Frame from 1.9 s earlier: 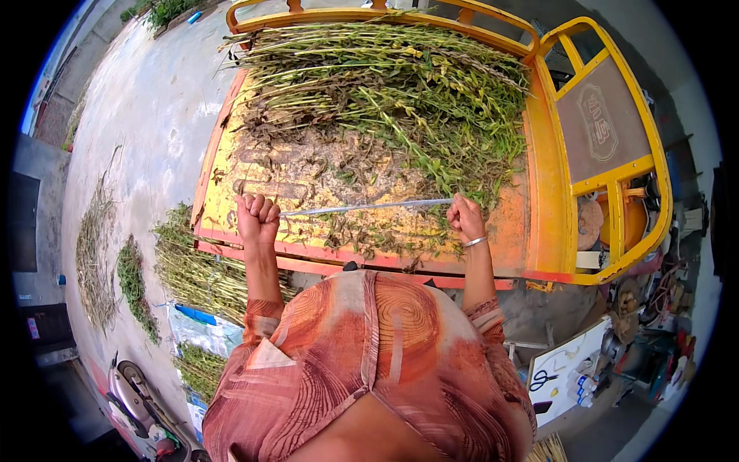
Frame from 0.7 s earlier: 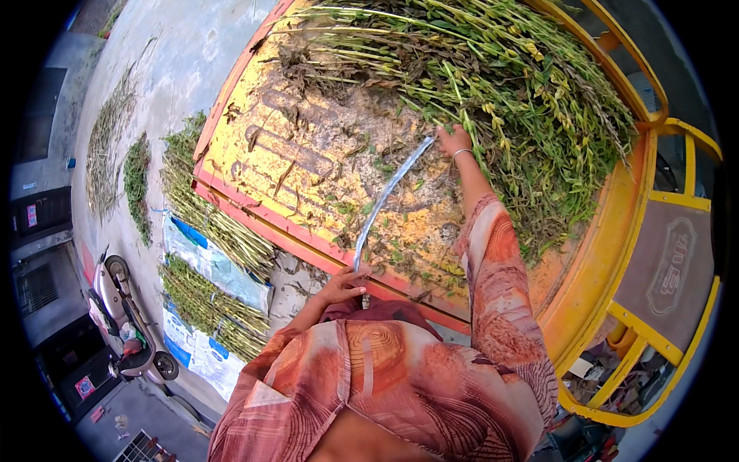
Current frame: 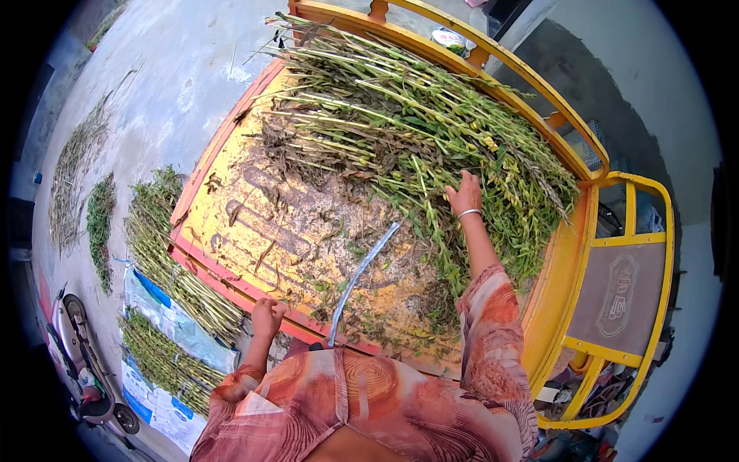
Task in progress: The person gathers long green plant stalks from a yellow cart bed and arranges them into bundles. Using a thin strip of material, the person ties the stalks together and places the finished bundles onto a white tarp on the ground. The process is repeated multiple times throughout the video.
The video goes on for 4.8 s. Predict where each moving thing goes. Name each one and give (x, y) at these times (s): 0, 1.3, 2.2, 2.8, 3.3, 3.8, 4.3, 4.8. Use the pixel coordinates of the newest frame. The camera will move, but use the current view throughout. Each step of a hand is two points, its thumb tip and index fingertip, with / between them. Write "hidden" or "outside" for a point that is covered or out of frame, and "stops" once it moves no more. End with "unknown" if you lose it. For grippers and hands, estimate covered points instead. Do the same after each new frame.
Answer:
large pile of green stalks: (433, 133) (434, 111) (408, 109) (403, 126) (395, 131) (416, 148) stops
pair of slender green stalks: hidden (383, 117) (378, 127) (360, 177) (350, 191) (343, 205) (332, 276) (307, 312)
left hand: (283, 311)/(275, 305) (410, 120)/(403, 125) (408, 134)/(399, 134) (387, 182)/(387, 183) (369, 199)/(365, 204) (358, 208)/(366, 216) (344, 283)/(353, 284) (205, 281)/(203, 284)
right hand: (448, 188)/(464, 173) (439, 151)/(457, 129) (460, 107)/(468, 90) (455, 157)/(456, 137) (461, 148)/(471, 119) (396, 219)/(404, 199) (373, 308)/(381, 298) (373, 353)/(378, 343)

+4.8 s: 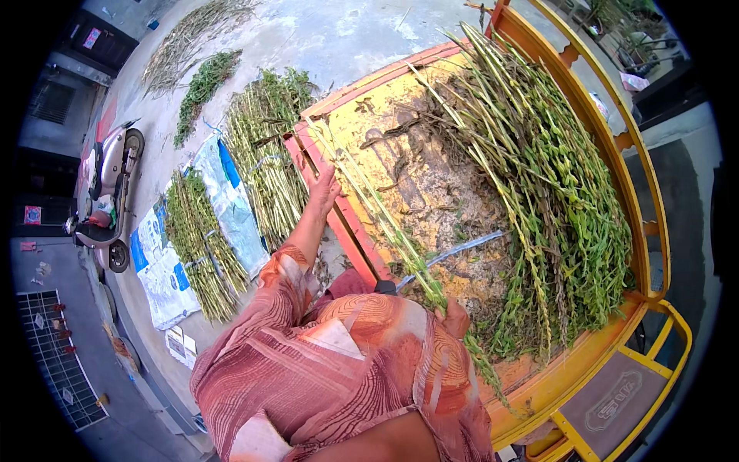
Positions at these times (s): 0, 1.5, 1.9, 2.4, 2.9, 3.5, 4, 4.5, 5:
pair of slender green stalks: (404, 245) (415, 251) (413, 256) (421, 263) (417, 260) (417, 252) (407, 239) stops
yellowish and dry brown stalk pair: (516, 214) (516, 214) (516, 214) (516, 214) (516, 214) (516, 214) (516, 214) (499, 193) (482, 196)
left hand: (332, 165)/(316, 169) (225, 85)/(232, 90) (285, 217)/(286, 220) (283, 270)/(276, 281) (295, 282)/(283, 288) (314, 253)/(305, 252) (313, 251)/(305, 254) (296, 281)/(287, 284) (386, 178)/(388, 181)
right hand: (436, 311)/(447, 304) (447, 303)/(457, 297) (435, 284)/(444, 277) (434, 292)/(451, 282) (443, 285)/(448, 282) (429, 265)/(446, 256) (473, 241)/(485, 235) (517, 165)/(516, 157) (489, 204)/(489, 202)

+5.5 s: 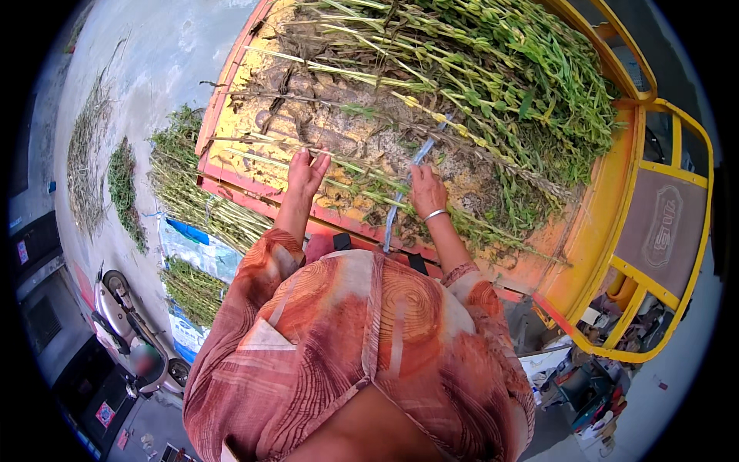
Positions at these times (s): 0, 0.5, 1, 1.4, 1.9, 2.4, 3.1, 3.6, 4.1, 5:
thin blue-white tying strip: (405, 180) (411, 172) (382, 176) (376, 170) (380, 180) stops
yellowish and dry brown stalk pair: (410, 113) (410, 113) (410, 113) (410, 113) (410, 113) (410, 113) (410, 119) (374, 158) (381, 175) (405, 163)
left hand: (303, 147)/(310, 146) (381, 216)/(374, 222) (370, 212)/(366, 216) (366, 218)/(358, 217) (318, 206)/(315, 200) (331, 209)/(328, 199) (299, 261)/(294, 258) (207, 189)/(237, 165) (187, 168)/(182, 161) (131, 120)/(137, 133)
right hand: (418, 183)/(414, 171) (419, 165)/(428, 166) (380, 143)/(387, 146) (388, 140)/(394, 141) (399, 213)/(404, 211) (389, 212)/(394, 207) (449, 149)/(451, 135) (450, 233)/(457, 223) (468, 248)/(469, 239) (487, 245)/(487, 232)

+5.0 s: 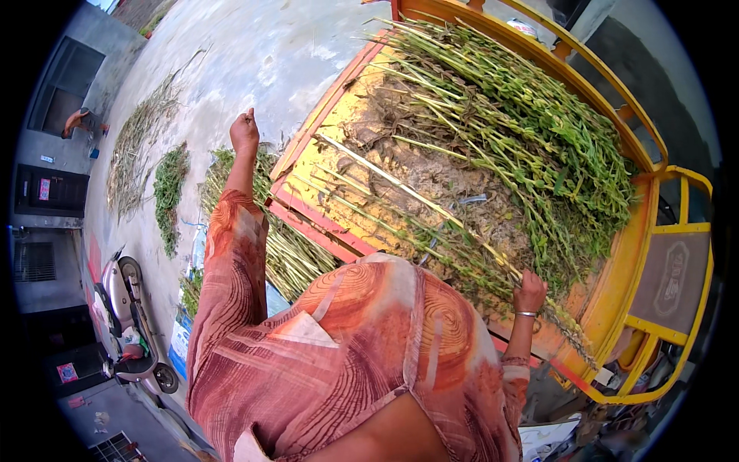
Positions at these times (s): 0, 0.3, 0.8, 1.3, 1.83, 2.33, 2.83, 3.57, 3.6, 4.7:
yellowish and dry brown stalk pair: (456, 225) (457, 227) (453, 230) (442, 185) (454, 179) (449, 164) (453, 210) (449, 203) (450, 205) (448, 224)
left hand: (252, 108)/(250, 123) (326, 119)/(306, 121) (341, 124)/(323, 127) (355, 154)/(348, 133) (329, 121)/(333, 138) (456, 213)/(453, 218) (446, 186)/(459, 153) (447, 173)/(436, 161) (444, 162)/(433, 152) (295, 128)/(294, 146)
right hand: (524, 285)/(525, 273) (518, 279)/(519, 270) (515, 273)/(516, 264) (500, 257)/(509, 250) (505, 247)/(514, 241) (490, 232)/(501, 226) (509, 233)/(509, 235) (503, 237)/(502, 239) (503, 237)/(502, 240) (487, 256)/(489, 249)

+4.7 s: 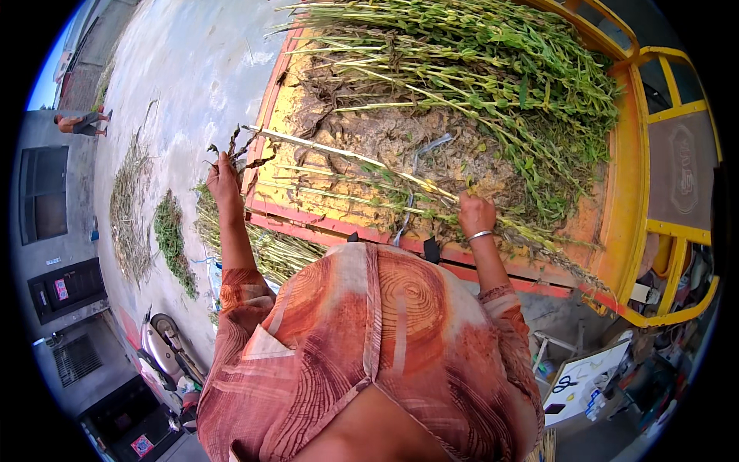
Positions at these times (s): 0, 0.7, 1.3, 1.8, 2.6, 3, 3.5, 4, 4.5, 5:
yellowish and dry brown stalk pair: (416, 184) (424, 202) stops
single pale green stalk: (421, 106) (421, 106) (438, 105) (420, 143) (394, 179) (396, 196) (410, 194) stops
handful of green pod-covered stalks: hidden hidden hidden hidden hidden hidden hidden (444, 55) (438, 53) (426, 79)
left hand: (221, 153)/(226, 169) (285, 291)/(284, 304) (319, 284)/(319, 289) (340, 149)/(344, 142) (307, 158)/(309, 169) (308, 186)/(305, 188) (363, 166)/(360, 165) (204, 104)/(192, 113) (340, 187)/(338, 185) (371, 104)/(354, 81)
right hand: (466, 205)/(466, 197) (446, 217)/(454, 197) (453, 103)/(452, 97) (449, 152)/(449, 148) (414, 187)/(423, 189) (413, 206)/(419, 206) (413, 207)/(420, 207) (440, 103)/(450, 68) (448, 69)/(445, 42) (460, 100)/(461, 68)

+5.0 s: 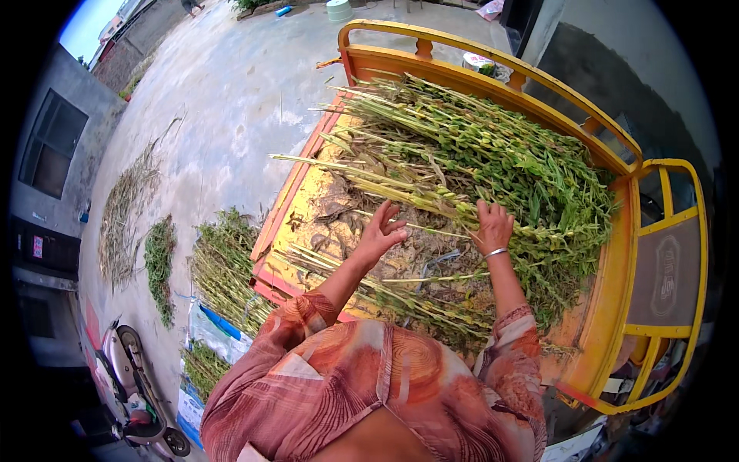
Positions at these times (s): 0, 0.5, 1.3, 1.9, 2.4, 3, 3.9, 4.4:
handful of green pod-covered stalks: (450, 208) (440, 242) (456, 245) (455, 241) (439, 284) (421, 306) (412, 308) (412, 308)
thick leafy green stalk: hidden hidden hidden hidden hidden (484, 282) (475, 263) (467, 258)
left hand: (405, 231)/(389, 201) (398, 229)/(378, 209) (386, 220)/(393, 212) (401, 226)/(430, 211) (301, 243)/(315, 241) (320, 260)/(325, 262) (333, 282)/(318, 286) (338, 293)/(322, 291)
right hand: (475, 230)/(483, 204) (469, 265)/(480, 244) (504, 275)/(514, 261) (533, 290)/(505, 274) (527, 313)/(513, 286) (455, 337)/(441, 339) (467, 267)/(470, 259) (468, 262)/(472, 253)

